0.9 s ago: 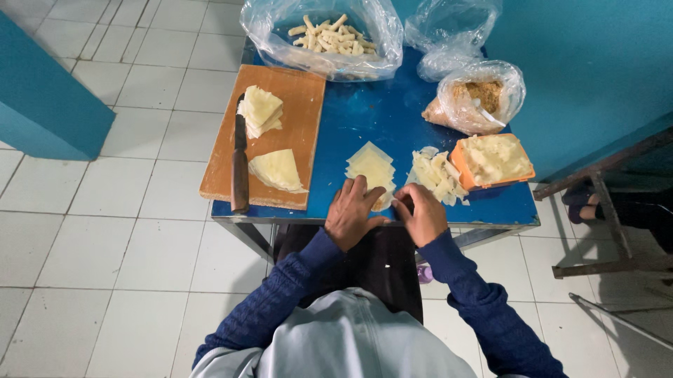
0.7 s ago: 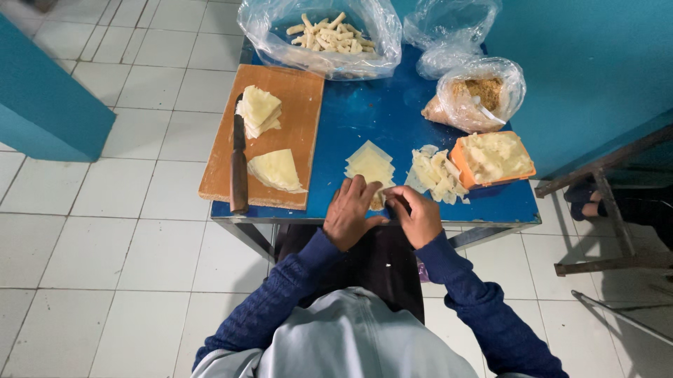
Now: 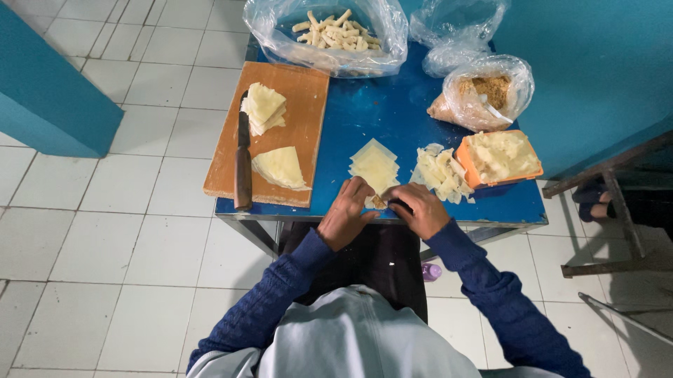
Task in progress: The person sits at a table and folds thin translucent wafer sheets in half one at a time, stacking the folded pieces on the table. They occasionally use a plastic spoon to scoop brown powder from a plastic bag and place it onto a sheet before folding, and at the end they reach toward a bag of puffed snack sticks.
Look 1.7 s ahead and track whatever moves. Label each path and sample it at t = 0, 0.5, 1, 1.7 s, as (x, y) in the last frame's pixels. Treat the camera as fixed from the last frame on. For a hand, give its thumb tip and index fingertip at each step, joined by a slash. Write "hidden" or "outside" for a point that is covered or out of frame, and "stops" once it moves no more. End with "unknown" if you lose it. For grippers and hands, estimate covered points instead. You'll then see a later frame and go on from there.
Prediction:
left hand: (375, 216)/(373, 193) (374, 216)/(372, 193) (372, 204)/(372, 196) (372, 198)/(370, 193)
right hand: (393, 206)/(391, 196) (392, 207)/(389, 199) (388, 192)/(391, 188) (380, 199)/(381, 192)

